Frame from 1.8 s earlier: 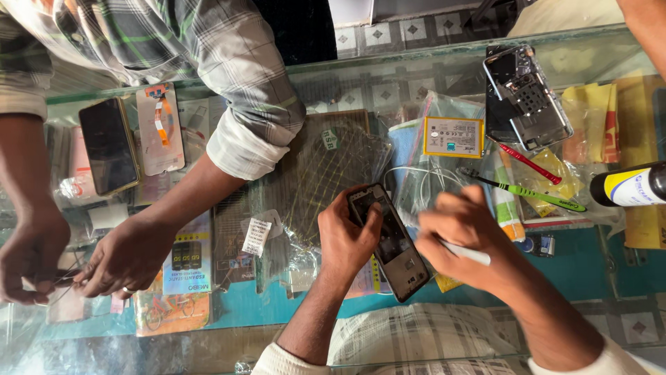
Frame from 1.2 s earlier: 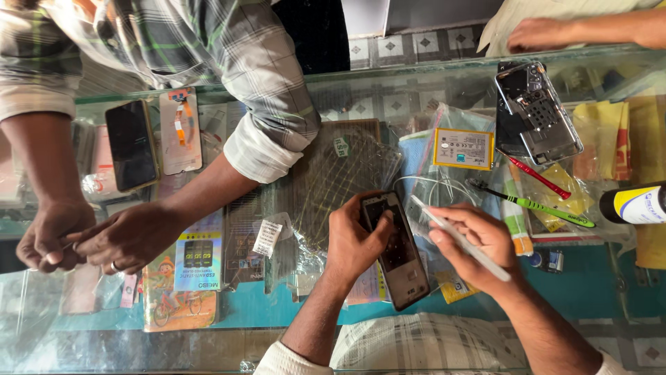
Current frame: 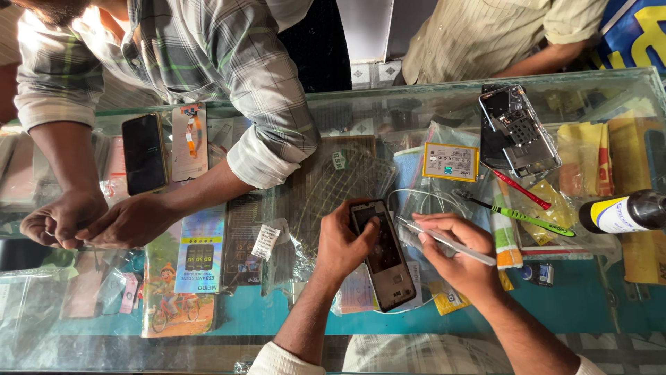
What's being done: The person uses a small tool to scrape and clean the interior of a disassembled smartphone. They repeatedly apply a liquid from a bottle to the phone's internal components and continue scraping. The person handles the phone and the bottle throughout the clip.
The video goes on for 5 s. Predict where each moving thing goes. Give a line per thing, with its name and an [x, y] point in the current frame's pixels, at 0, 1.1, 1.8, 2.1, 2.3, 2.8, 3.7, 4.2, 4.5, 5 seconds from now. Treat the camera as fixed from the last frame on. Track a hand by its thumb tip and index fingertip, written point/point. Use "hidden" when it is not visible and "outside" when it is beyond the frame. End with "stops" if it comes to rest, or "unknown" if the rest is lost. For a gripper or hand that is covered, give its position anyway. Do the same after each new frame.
thin metal scraping tool: [447, 242] [428, 195] [425, 197] [424, 199] [420, 204] [422, 209] [451, 273] [439, 300] [460, 244] [447, 236]
right hand: [423, 238]/[421, 227] [415, 209]/[415, 199] [414, 208]/[415, 199] [412, 210]/[413, 201] [412, 216]/[412, 205] [412, 220]/[416, 211] [432, 289]/[434, 277] [413, 316]/[412, 307] [466, 246]/[447, 222] [531, 221]/[538, 204]

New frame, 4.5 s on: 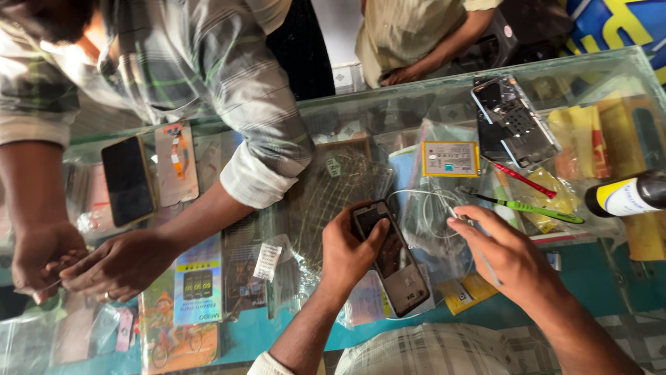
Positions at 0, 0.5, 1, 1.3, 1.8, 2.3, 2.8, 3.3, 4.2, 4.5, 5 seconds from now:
disassembled phone frame with black inner panel: [392, 259] [388, 261] [388, 261] [388, 263] [390, 265] [391, 264] [392, 263] [392, 263] [390, 260] [381, 243] [378, 238]
thin metal scraping tool: [475, 245] [459, 236] stops
dark bottle with white and yellow label: [628, 196] [628, 196] [634, 193] [510, 220] [447, 225] [437, 225] [440, 224] [448, 228] [471, 282] [483, 316] [467, 326]
left hand: [384, 222]/[372, 207] [380, 224]/[371, 212] [383, 224]/[376, 209] [386, 227]/[380, 208] [388, 229]/[382, 209] [389, 227]/[384, 209] [390, 227]/[384, 209] [391, 227]/[384, 208] [386, 224]/[381, 206] [370, 212]/[362, 195] [363, 209]/[353, 192]
right hand: [474, 244]/[452, 221] [537, 211]/[543, 193] [610, 202]/[628, 194] [492, 249]/[523, 199] [443, 247]/[450, 203] [438, 247]/[444, 204] [441, 246]/[448, 204] [447, 248]/[456, 204] [469, 300]/[474, 255] [480, 340]/[484, 289] [466, 346]/[468, 296]

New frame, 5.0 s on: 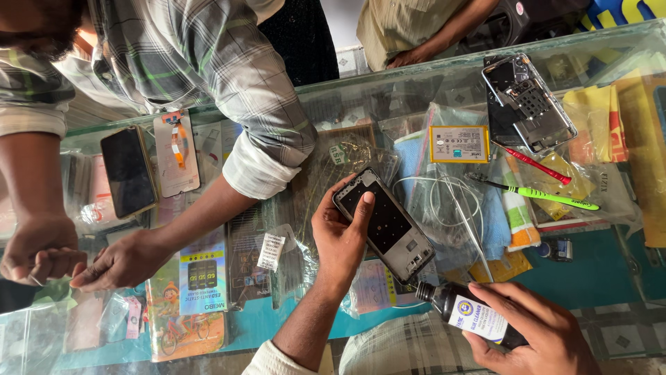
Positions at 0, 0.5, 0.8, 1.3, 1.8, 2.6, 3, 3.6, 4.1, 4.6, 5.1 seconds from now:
disassembled phone frame with black inner panel: [384, 226] [384, 225] [383, 224] [383, 226] [383, 229] [388, 243] [390, 249] [394, 256] [399, 263] [403, 271] [403, 276]
dark bottle with white and yellow label: [476, 316] [475, 314] [479, 305] [501, 285] [501, 288] [507, 294] [509, 307] [504, 300] [501, 294] [502, 284] [500, 273]
left hand: [368, 197]/[358, 180] [368, 195]/[356, 177] [367, 196]/[355, 178] [366, 195]/[355, 178] [364, 196]/[356, 181] [372, 201]/[371, 191] [378, 207]/[379, 207] [386, 211]/[386, 214] [396, 218]/[396, 219] [405, 228]/[407, 222] [412, 234]/[414, 228]
right hand: [473, 334]/[475, 285] [472, 331]/[473, 281] [477, 323]/[481, 275] [493, 299]/[505, 253] [496, 306]/[505, 258] [501, 312]/[508, 265] [507, 328]/[506, 276] [502, 317]/[504, 270] [500, 308]/[501, 265] [503, 300]/[504, 256] [501, 291]/[507, 244]

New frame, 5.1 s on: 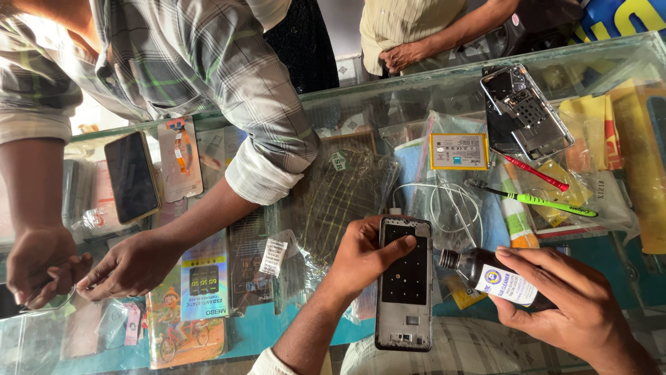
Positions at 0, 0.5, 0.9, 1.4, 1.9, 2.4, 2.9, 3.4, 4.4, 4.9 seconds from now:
disassembled phone frame with black inner panel: [404, 282] [402, 270] [401, 262] stops
dark bottle with white and yellow label: [501, 279] [564, 225] [633, 198] [638, 193] stops
left hand: [413, 240]/[414, 234] [405, 230]/[405, 215] [395, 223]/[388, 212] [394, 224]/[388, 213] [392, 221]/[387, 212] stops
right hand: [501, 297]/[506, 250] [554, 238]/[587, 198] [618, 202]/[621, 208] [512, 241]/[525, 217] [441, 216]/[432, 201] [436, 219]/[412, 202] [433, 221]/[409, 202] [434, 221]/[407, 203] [434, 221]/[415, 200] [441, 218]/[419, 193]

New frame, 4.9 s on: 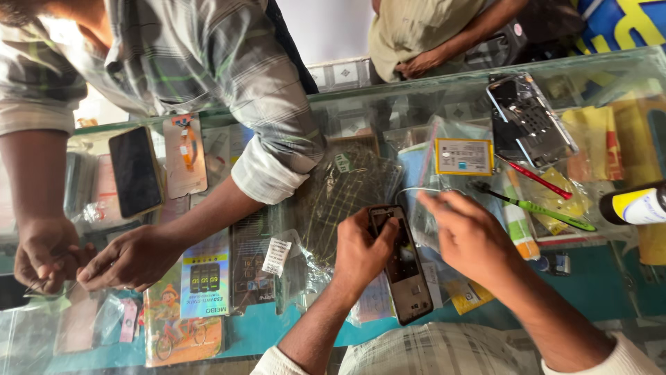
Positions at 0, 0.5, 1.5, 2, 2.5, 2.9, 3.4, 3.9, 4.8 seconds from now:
thin metal scraping tool: hidden [498, 236] [447, 228] [446, 227] [446, 228] [436, 233] [446, 234] stops
right hand: [443, 223]/[422, 197] [456, 219]/[448, 222] [418, 220]/[415, 214] [417, 219]/[416, 213] [415, 219]/[415, 213] [410, 222]/[409, 214] [417, 225]/[415, 216] stops

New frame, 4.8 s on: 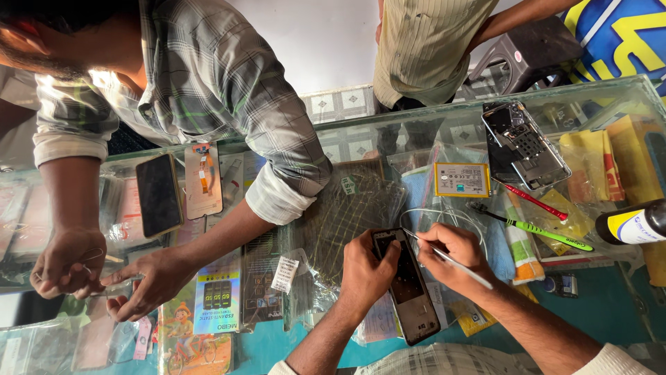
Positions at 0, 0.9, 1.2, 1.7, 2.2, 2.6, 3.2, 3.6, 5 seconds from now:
right hand: [420, 248]/[419, 238] [423, 252]/[424, 244] [424, 252]/[424, 242] [423, 252]/[423, 243] [423, 254]/[423, 243] [422, 253]/[425, 247] [424, 254]/[425, 247] [424, 253]/[427, 248] [422, 254]/[428, 253]

